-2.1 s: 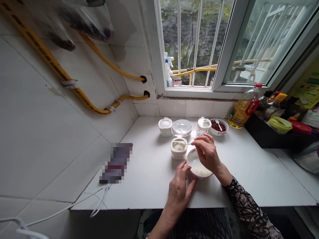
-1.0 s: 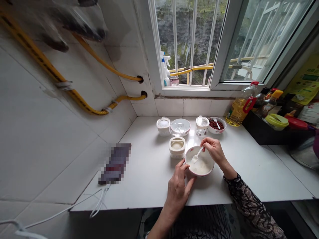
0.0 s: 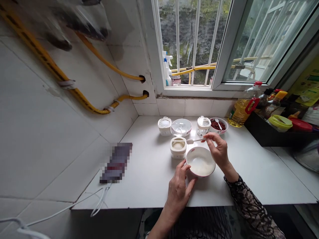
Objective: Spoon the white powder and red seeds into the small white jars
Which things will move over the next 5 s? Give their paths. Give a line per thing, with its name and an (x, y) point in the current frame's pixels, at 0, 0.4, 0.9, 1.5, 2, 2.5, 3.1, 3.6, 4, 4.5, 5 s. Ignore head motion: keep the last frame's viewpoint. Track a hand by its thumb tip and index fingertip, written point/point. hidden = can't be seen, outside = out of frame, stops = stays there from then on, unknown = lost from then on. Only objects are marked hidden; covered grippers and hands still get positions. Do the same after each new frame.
small white plastic spoon: (195, 141) (195, 159) (199, 153) (195, 146) (192, 141) (196, 157) (198, 157) (198, 155) (199, 152) (186, 143) (196, 157)
right hand: (207, 138)/(203, 138) (200, 151)/(195, 154) (206, 144)/(204, 146) (203, 139)/(201, 140) (203, 140)/(198, 142) (200, 151)/(197, 155) (203, 148)/(200, 152) (204, 146)/(201, 149) (206, 144)/(203, 145) (194, 143)/(188, 145) (200, 150)/(197, 153)

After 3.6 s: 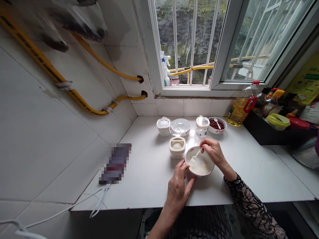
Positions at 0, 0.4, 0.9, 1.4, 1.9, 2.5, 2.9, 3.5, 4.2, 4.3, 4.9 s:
small white plastic spoon: (197, 155) (198, 152) (185, 143) (195, 157) (198, 152) (196, 149) (187, 140) (195, 156) stops
right hand: (203, 145)/(200, 148) (205, 143)/(202, 144) (193, 142)/(187, 145) (199, 149)/(196, 153) (205, 144)/(202, 145) (202, 143)/(200, 143) (195, 140)/(190, 141) (199, 149)/(196, 153) (204, 145)/(200, 147) stops

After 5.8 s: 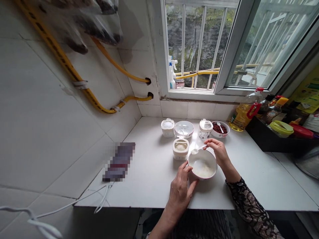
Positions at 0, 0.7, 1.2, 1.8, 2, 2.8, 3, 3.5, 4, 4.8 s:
small white plastic spoon: (200, 149) (200, 150) (200, 156) (200, 149) (194, 141) (204, 160) (200, 160) (202, 157) (198, 151) (201, 152)
right hand: (207, 143)/(205, 144) (208, 144)/(204, 146) (206, 149)/(203, 150) (207, 144)/(205, 144) (203, 139)/(201, 139) (205, 152)/(203, 157) (203, 154)/(201, 159) (208, 148)/(206, 150) (205, 145)/(203, 146) (206, 148)/(203, 150)

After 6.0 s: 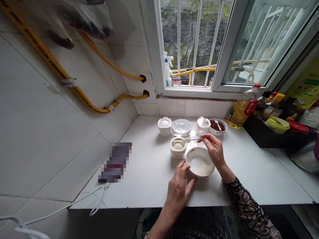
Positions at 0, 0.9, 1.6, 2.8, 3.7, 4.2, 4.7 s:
small white plastic spoon: (193, 139) (199, 159) (199, 156) (191, 143) (199, 155) (189, 139) (198, 151)
right hand: (203, 137)/(200, 137) (202, 152)/(201, 157) (205, 148)/(202, 150) (201, 142)/(197, 142) (205, 147)/(203, 149) (196, 139)/(192, 140) (203, 146)/(200, 148)

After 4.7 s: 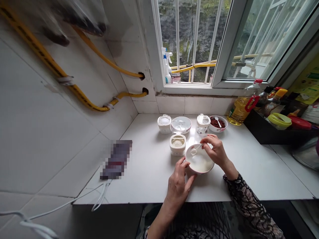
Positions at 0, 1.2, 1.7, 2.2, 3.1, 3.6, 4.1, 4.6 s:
small white plastic spoon: (198, 148) (198, 150) (186, 141) (199, 151) (198, 153) (197, 154) (196, 147) (190, 138)
right hand: (203, 143)/(200, 145) (205, 143)/(202, 145) (194, 140)/(189, 143) (204, 145)/(201, 148) (204, 145)/(201, 147) (203, 146)/(201, 148) (204, 140)/(202, 141) (201, 138)/(196, 140)

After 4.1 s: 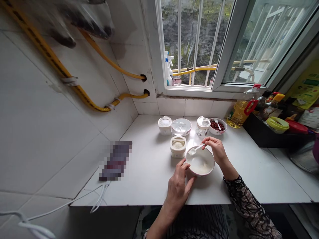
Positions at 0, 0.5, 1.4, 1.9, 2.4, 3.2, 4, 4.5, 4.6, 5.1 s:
small white plastic spoon: (197, 149) (191, 140) (195, 157) (199, 153) (198, 147) (199, 148) (199, 153) (192, 139) (190, 138) (199, 151)
right hand: (205, 142)/(203, 143) (202, 140)/(196, 142) (201, 150)/(198, 154) (205, 146)/(202, 149) (206, 142)/(203, 143) (206, 141)/(203, 144) (205, 146)/(203, 147) (201, 136)/(199, 137) (197, 139)/(193, 139) (203, 147)/(200, 151)

